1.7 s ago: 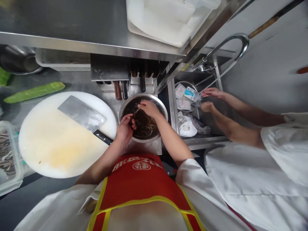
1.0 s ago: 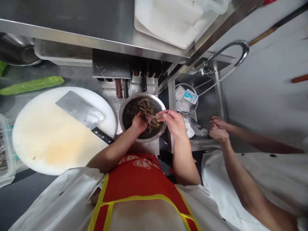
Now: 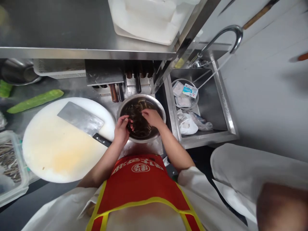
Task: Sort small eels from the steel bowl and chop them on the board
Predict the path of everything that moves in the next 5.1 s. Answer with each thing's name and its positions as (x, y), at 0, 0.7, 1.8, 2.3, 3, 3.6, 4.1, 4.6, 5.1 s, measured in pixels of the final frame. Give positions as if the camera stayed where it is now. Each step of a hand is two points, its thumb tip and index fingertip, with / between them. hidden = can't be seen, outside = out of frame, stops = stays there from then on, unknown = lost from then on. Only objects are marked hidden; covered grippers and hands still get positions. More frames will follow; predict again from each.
thin bunch of small eels: (129, 124) (137, 120) (142, 122) (141, 122) (143, 122) (127, 122) (71, 151) (67, 167) (71, 145)
left hand: (129, 119)/(128, 117) (136, 114)/(137, 115) (138, 110)/(144, 114) (140, 110)/(144, 117) (143, 109)/(148, 115) (125, 113)/(125, 115) (29, 133)/(38, 139) (18, 152)/(24, 155) (42, 135)/(38, 135)
right hand: (142, 115)/(140, 114) (140, 103)/(137, 104) (151, 135)/(145, 137) (145, 119)/(141, 121) (145, 120)/(144, 124) (148, 119)/(147, 120) (148, 120)/(146, 121) stops

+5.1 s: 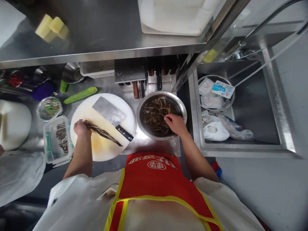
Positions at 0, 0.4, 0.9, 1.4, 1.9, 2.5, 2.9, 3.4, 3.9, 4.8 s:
thick bunch of small eels: hidden hidden hidden (159, 107) (162, 114) (160, 109) (161, 119) (153, 121) (149, 121) (162, 118)
left hand: (82, 121)/(80, 121) (88, 122)/(86, 122) (112, 112)/(111, 111) (155, 109)/(155, 106) (162, 116)/(163, 115) (152, 116)/(151, 113) (156, 116)/(161, 122) (150, 117)/(152, 118) (150, 117)/(152, 117) (159, 113)/(161, 113)
right hand: (165, 118)/(163, 118) (152, 111)/(150, 109) (147, 104)/(146, 105) (158, 99)/(159, 99) (166, 99)/(167, 101) (172, 104)/(172, 106) (167, 113)/(167, 115) (157, 126)/(156, 122) (151, 110)/(151, 112) (170, 112)/(167, 110)

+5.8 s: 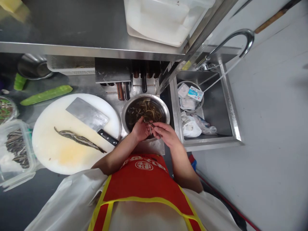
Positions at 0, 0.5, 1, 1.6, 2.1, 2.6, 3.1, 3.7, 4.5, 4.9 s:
thick bunch of small eels: (149, 126) (132, 122) (134, 123) (141, 119) (139, 122) (134, 122) (138, 121) (140, 124) (133, 122) (132, 123)
right hand: (153, 128)/(149, 128) (146, 121)/(143, 119) (139, 106)/(138, 109) (145, 115)/(141, 117) (152, 137)/(149, 134) (141, 112)/(139, 113) (154, 103)/(152, 103) (142, 120)/(138, 118) (147, 124)/(144, 123) (140, 113)/(140, 114)

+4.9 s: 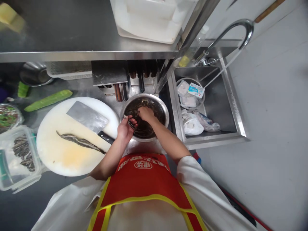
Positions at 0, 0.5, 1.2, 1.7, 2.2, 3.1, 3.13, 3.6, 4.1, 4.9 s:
thick bunch of small eels: (131, 123) (140, 121) (140, 121) (141, 122) (131, 124) (131, 124) (131, 124) (131, 123) (138, 116) (135, 125)
left hand: (128, 115)/(131, 116) (137, 114)/(140, 115) (136, 113)/(141, 116) (139, 116)/(143, 117) (131, 117)/(132, 116) (129, 116)/(132, 117) (129, 116)/(132, 117) (129, 116)/(132, 116) (134, 111)/(140, 112) (133, 117)/(135, 118)
right hand: (139, 113)/(139, 114) (141, 102)/(139, 102) (148, 126)/(145, 125) (144, 127)/(140, 125) (143, 117)/(141, 116) (135, 116)/(133, 116) (135, 115)/(133, 116) (137, 115)/(134, 115) (140, 106)/(137, 107) (143, 118)/(141, 118)

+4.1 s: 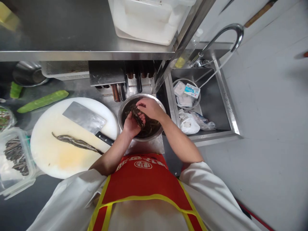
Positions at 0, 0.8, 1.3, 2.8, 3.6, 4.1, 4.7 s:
thick bunch of small eels: (137, 116) (134, 125) (128, 127) (136, 124) (130, 123) (136, 119) (134, 123)
left hand: (132, 112)/(139, 112) (131, 117)/(133, 118) (126, 119)/(128, 119) (131, 113)/(134, 114) (127, 115)/(130, 115) (131, 112)/(137, 114) (131, 116)/(134, 116)
right hand: (139, 106)/(135, 107) (141, 118)/(139, 118) unknown

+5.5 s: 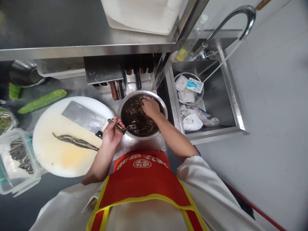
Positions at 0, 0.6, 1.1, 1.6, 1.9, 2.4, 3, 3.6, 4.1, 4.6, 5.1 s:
thick bunch of small eels: (119, 127) (126, 125) (139, 121) (139, 120) (136, 121) (117, 132) (42, 199) (72, 152) (78, 147) stops
left hand: (117, 120)/(116, 118) (126, 118)/(125, 116) (136, 114)/(139, 114) (136, 113)/(137, 113) (134, 111)/(134, 111) (117, 114)/(118, 114) (46, 168)/(49, 166) (63, 142)/(63, 142) (58, 142)/(58, 141) (67, 131)/(68, 128) (119, 118)/(120, 115)
right hand: (143, 105)/(142, 104) (132, 106)/(133, 108) (139, 97)/(137, 98) (145, 125)/(147, 122) (151, 131)/(154, 125) (147, 135)/(148, 129) (145, 136)/(145, 130) (143, 135)/(144, 129) (143, 136)/(143, 129) (141, 128)/(139, 125) (130, 123)/(128, 121)

